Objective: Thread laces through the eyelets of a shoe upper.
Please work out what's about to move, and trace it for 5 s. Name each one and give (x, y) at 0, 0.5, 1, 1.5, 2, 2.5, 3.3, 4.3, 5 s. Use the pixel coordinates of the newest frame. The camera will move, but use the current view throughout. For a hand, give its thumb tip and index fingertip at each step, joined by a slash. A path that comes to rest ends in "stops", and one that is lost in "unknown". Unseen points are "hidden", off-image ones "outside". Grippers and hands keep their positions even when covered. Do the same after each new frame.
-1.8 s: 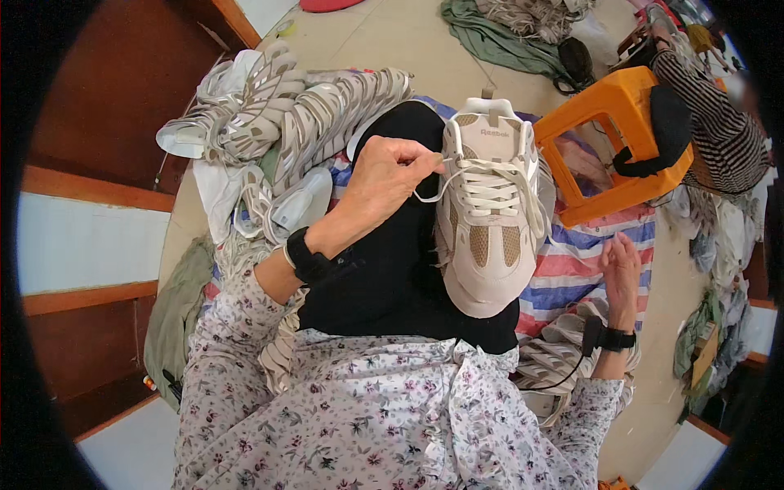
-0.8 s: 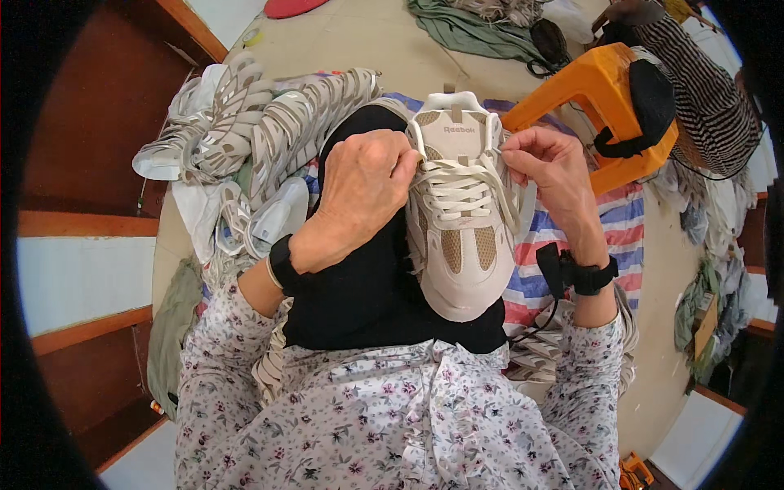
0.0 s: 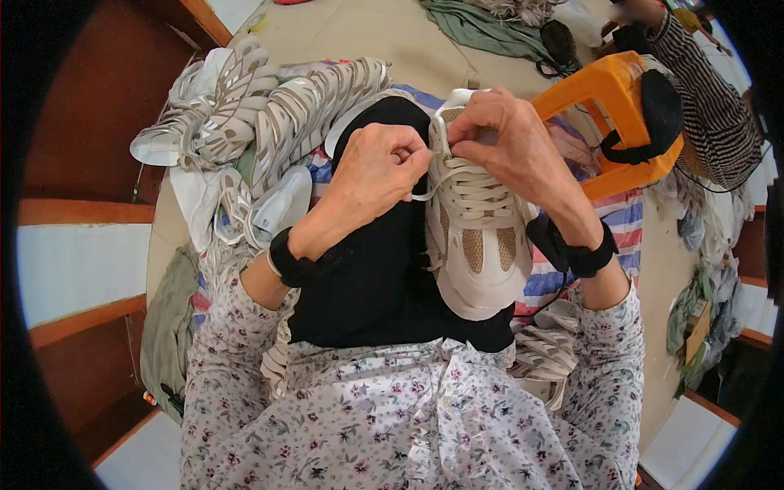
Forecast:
cream shoelace: (472, 189) (465, 193) (464, 192) (481, 181) (490, 184) (476, 182) (474, 185) (471, 179) (479, 172)
left hand: (427, 154)/(422, 167) (421, 154)/(418, 161) (423, 160)/(414, 167) (438, 154)/(439, 141) (481, 163)/(469, 158) (450, 159)/(447, 169) (486, 142)/(493, 134) (473, 101)/(470, 99) (250, 122)/(253, 119)
right hand: (465, 146)/(464, 136) (453, 145)/(449, 144) (447, 155)/(442, 149) (615, 82)/(611, 88) (614, 103)/(596, 95) (655, 108)/(648, 105) (520, 156)/(519, 155) (490, 165)/(502, 159) (527, 154)/(540, 168)

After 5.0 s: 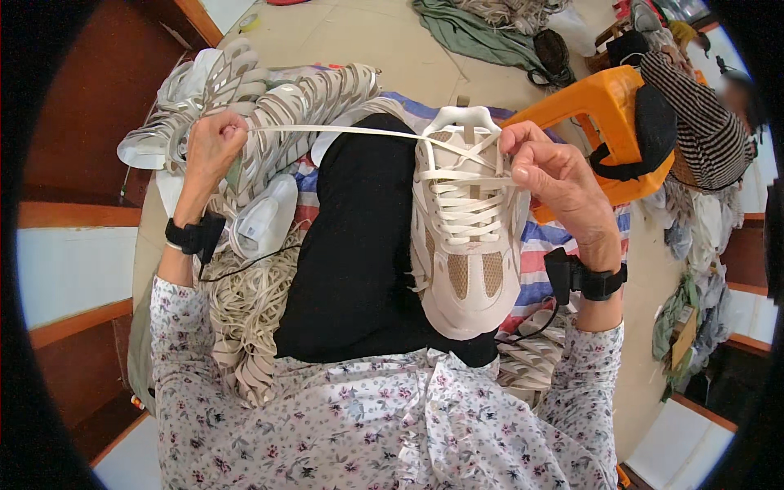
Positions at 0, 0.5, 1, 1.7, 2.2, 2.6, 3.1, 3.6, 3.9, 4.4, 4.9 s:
beige sneaker upper: (470, 224) (467, 225) (463, 231) (516, 220) (494, 227) (468, 218) (468, 218) (468, 218) (467, 220) stops
cream shoelace: (467, 190) (464, 186) (457, 189) (492, 174) (469, 174) (443, 177) (470, 177) (466, 186) (468, 188) (471, 190) (473, 198)
left hand: (238, 130)/(240, 127) (216, 124)/(216, 123) (207, 51)/(222, 52) (222, 12)/outside (257, 74)/(265, 79) (356, 126)/(359, 139) (400, 139)/(401, 150) (396, 151)/(397, 163) (406, 155)/(405, 168) (414, 161)/(411, 168) (424, 160)/(415, 167)
right hand: (516, 176)/(528, 189) (505, 162)/(506, 164) (474, 162)/(471, 154) (629, 132)/(613, 118) (602, 192)/(598, 185) (550, 187)/(544, 185) (533, 163)/(530, 157) (520, 163)/(519, 162) (519, 157)/(519, 154) (512, 143)/(514, 134) (459, 160)/(459, 151)

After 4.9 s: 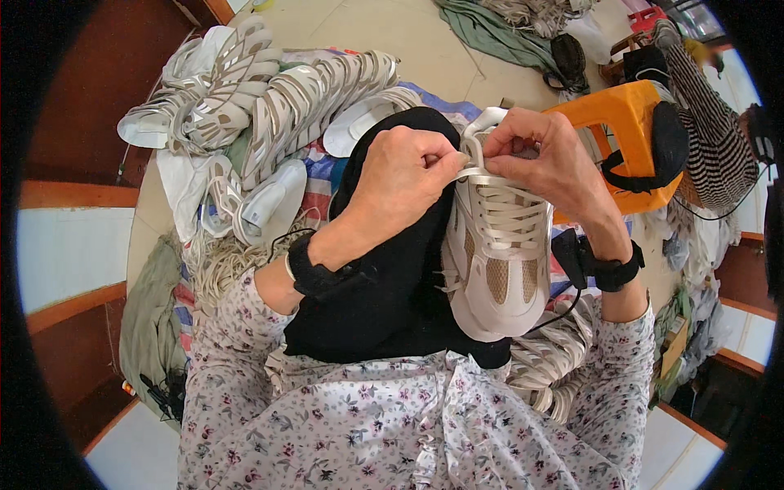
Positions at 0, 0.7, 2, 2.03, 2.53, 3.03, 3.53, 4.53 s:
cream shoelace: (506, 205) (500, 211) (506, 193) (504, 194) (500, 195) (495, 203) (490, 197) (498, 194)
left hand: (460, 162)/(448, 167) (446, 162)/(440, 166) (469, 158)/(455, 169) (469, 163)/(457, 171) (474, 164)/(479, 157) (522, 165)/(523, 161) (521, 159)/(510, 159) (318, 102)/(318, 100)
right hand: (497, 166)/(496, 156) (481, 170)/(477, 160) (593, 118)/(586, 121) (600, 119)/(593, 122) (616, 131)/(608, 125) (545, 173)/(544, 167) (529, 182)/(536, 174) (544, 160)/(544, 164)

